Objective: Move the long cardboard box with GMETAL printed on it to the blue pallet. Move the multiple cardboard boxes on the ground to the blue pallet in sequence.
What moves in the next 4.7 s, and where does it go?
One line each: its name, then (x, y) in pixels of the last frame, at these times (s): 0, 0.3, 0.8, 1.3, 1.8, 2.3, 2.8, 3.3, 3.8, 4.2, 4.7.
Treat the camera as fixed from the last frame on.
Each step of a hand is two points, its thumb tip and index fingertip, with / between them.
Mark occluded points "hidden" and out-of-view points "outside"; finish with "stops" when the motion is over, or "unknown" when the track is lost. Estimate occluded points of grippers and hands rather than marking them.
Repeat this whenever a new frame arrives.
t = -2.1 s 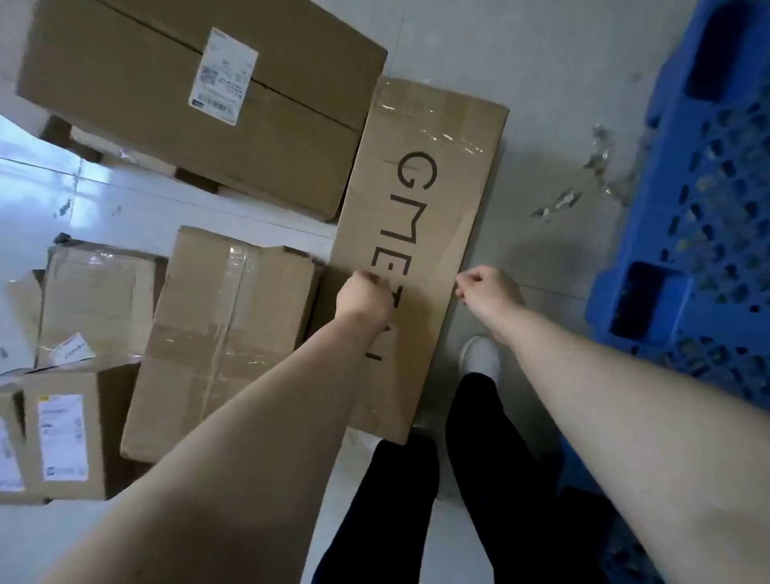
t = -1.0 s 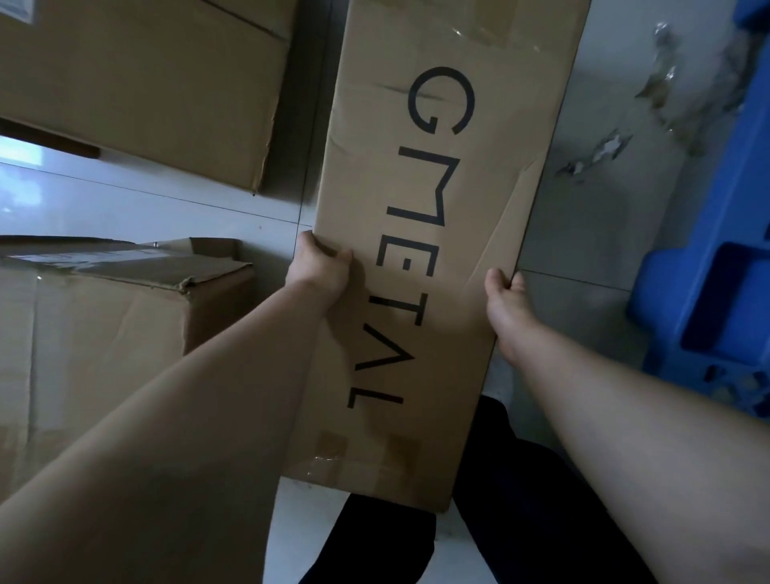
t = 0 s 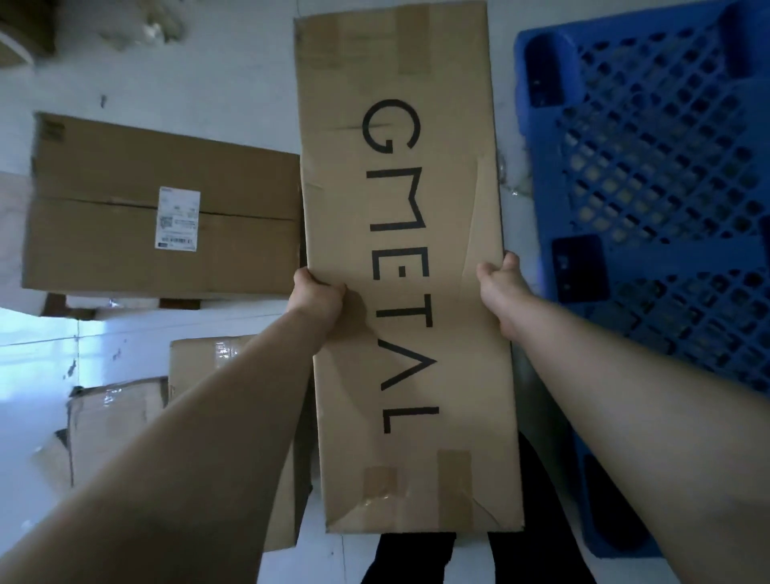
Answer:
long GMETAL cardboard box: (407, 265) (471, 334) outside outside outside outside outside outside stops
left hand: (340, 280)/(317, 271) (383, 339)/(355, 315) (632, 487)/(594, 440) outside outside outside outside outside outside outside outside
right hand: (491, 262)/(511, 250) (584, 340)/(601, 320) outside outside outside outside outside outside outside outside outside

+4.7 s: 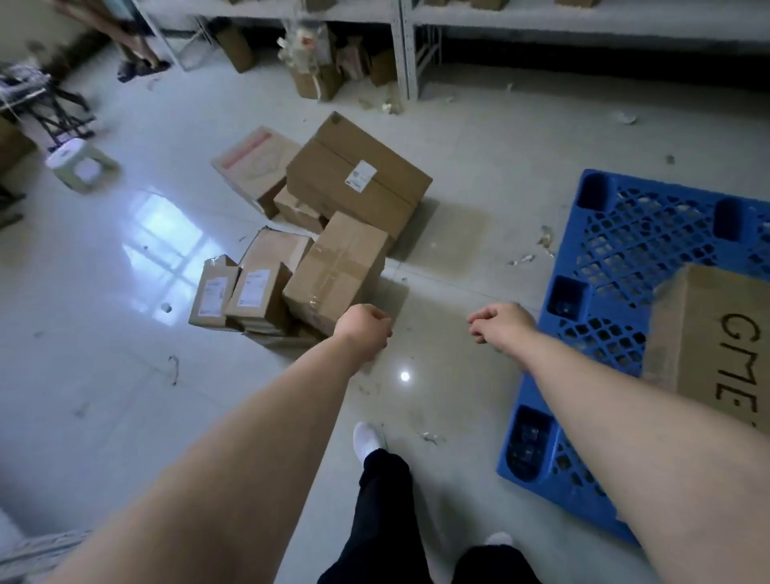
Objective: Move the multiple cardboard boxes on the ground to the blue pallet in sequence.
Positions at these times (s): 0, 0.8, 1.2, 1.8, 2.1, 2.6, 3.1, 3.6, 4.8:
left hand: (385, 321)/(393, 325) (270, 276)/(276, 282) (266, 244)/(274, 249) (257, 210)/(260, 214) (263, 225)/(269, 233) (247, 254)/(257, 261) (288, 177)/(293, 186) (361, 96)/(363, 105) (337, 124)/(339, 128)
right hand: (473, 327)/(463, 325) (347, 259)/(337, 258) (332, 231)/(322, 230) (320, 198)/(311, 195) (337, 216)/(329, 214) (314, 231)/(307, 233) (350, 162)/(342, 164) (413, 69)/(409, 71) (323, 99)/(322, 106)

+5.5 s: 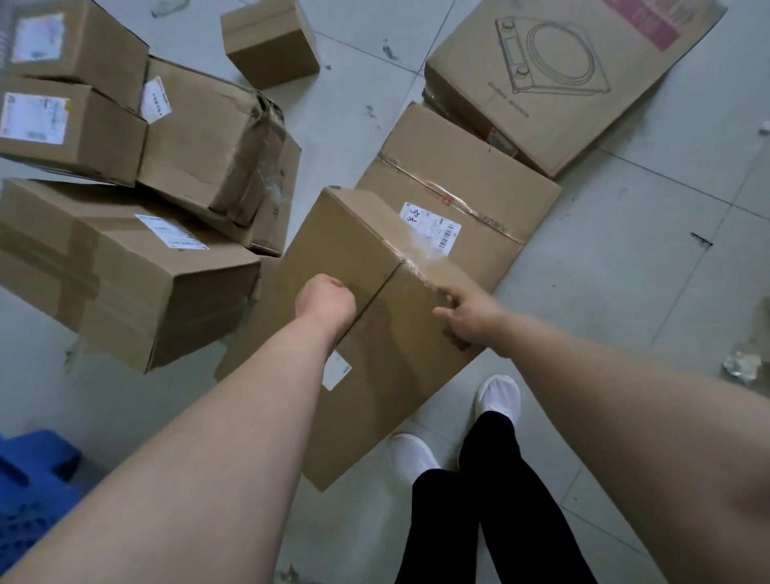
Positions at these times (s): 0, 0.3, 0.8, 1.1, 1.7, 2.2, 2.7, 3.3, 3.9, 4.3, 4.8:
cardboard box with handwritten label and red-printed tape: (457, 193) (457, 193) (457, 193) (457, 193) (439, 215) (433, 215) (418, 216) (367, 213) (198, 525) outside outside
large cardboard box with shipping label and corner QR code: (355, 337) (288, 388) stops
left hand: (336, 294)/(346, 288) (341, 314)/(351, 306) (419, 256)/(422, 258) (446, 244)/(445, 245) (428, 251)/(414, 268) (421, 254)/(404, 270) (386, 259)/(365, 281) (262, 286)/(230, 322) outside outside outside
right hand: (434, 307)/(438, 288) (442, 305)/(440, 297) (520, 211)/(510, 219) (530, 181)/(533, 174) (496, 185)/(509, 168) (494, 191)/(500, 174) (502, 180)/(513, 165) (505, 138)/(529, 84) (275, 580)/(317, 384) outside outside

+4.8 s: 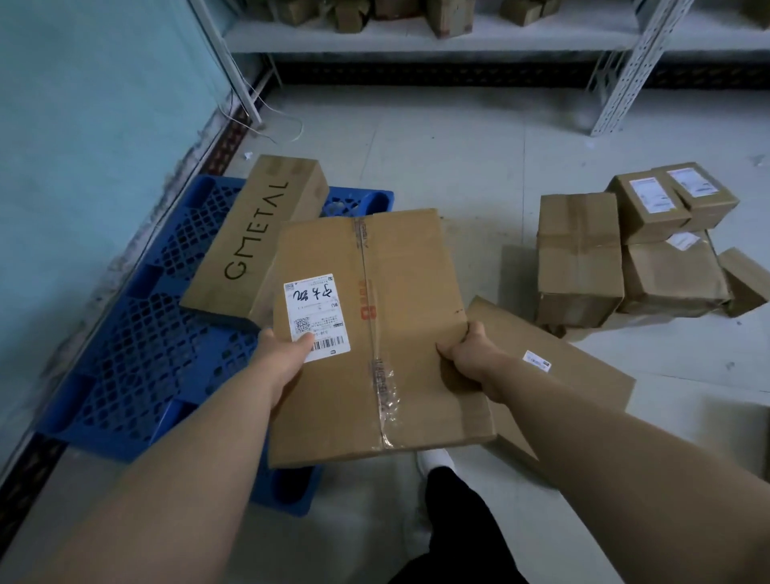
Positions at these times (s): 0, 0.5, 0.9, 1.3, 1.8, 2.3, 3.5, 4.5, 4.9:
cardboard box with handwritten label and red-printed tape: (375, 335) (346, 255) (323, 235) (340, 216) (356, 205) (354, 214) (342, 213) stops
left hand: (308, 333)/(279, 331) (291, 246)/(269, 250) (275, 225)/(255, 227) (302, 205)/(286, 209) (326, 201)/(312, 195) (340, 227)/(336, 215) (337, 199)/(335, 198) (467, 200)/(463, 204) (574, 301)/(574, 309)
right hand: (435, 338)/(459, 327) (389, 261)/(412, 261) (361, 237)/(382, 240) (369, 220)/(385, 224) (379, 214)/(391, 215) (368, 218)/(386, 212) (369, 207)/(372, 209) (508, 240)/(499, 229) (654, 370)/(643, 357)

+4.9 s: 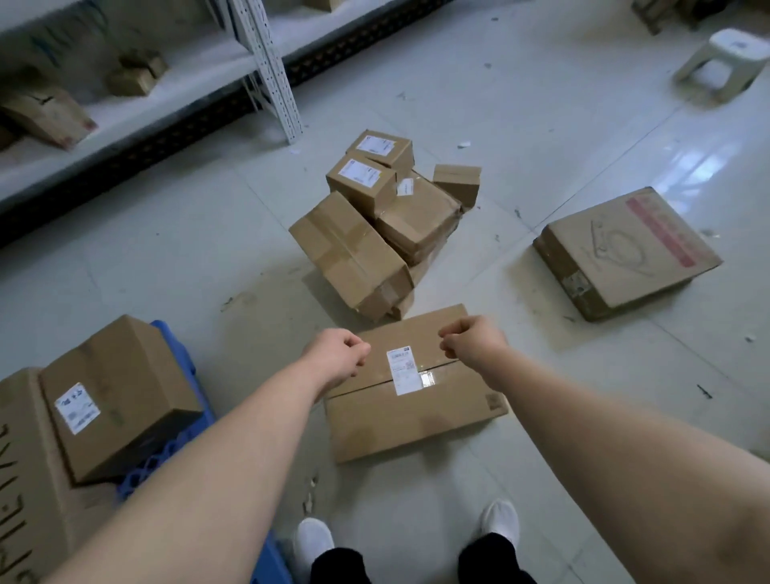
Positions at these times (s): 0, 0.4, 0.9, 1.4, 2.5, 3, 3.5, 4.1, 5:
medium cardboard box with crossed brown tape: (351, 255) (351, 255) (351, 255) (351, 255) (351, 255) (355, 263) (342, 273) (331, 281) (299, 282)
left hand: (363, 343)/(367, 353) (417, 315)/(421, 324) (344, 288)/(350, 295) (213, 229)/(210, 237) (316, 187)/(320, 189) (338, 201)/(354, 198) (315, 221)/(322, 221) (285, 235)/(294, 241) (323, 137)/(323, 141)
right hand: (454, 341)/(441, 338) (511, 312)/(499, 308) (443, 287)/(433, 288) (299, 259)/(288, 259) (338, 239)/(337, 227) (324, 248)/(325, 270) (328, 216)/(328, 272) (300, 245)/(299, 248) (315, 191)/(317, 188)

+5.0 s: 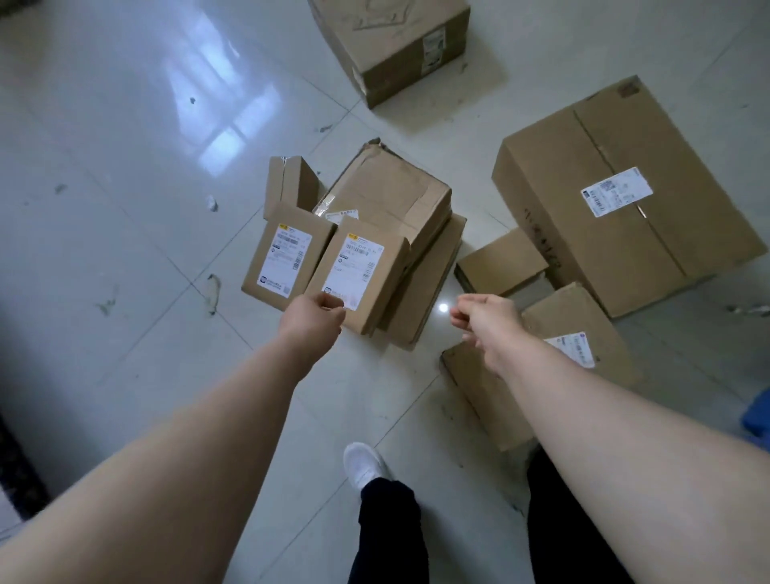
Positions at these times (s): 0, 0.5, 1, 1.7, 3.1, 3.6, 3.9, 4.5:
medium cardboard box with crossed brown tape: (547, 361) (547, 361) (547, 361) (547, 361) (547, 361) (548, 365) (541, 364) (605, 384)
left hand: (337, 308)/(346, 306) (268, 291)/(277, 289) (303, 219)/(310, 224) (327, 222)/(328, 231) (406, 251)/(419, 242) (498, 339)/(494, 320) (505, 354)/(497, 331) (565, 347)/(555, 313)
right hand: (465, 301)/(458, 299) (384, 307)/(375, 303) (420, 265)/(412, 257) (421, 306)/(416, 299) (434, 309)/(438, 314) (544, 405)/(545, 413) (535, 398)/(547, 412) (608, 441)/(619, 457)

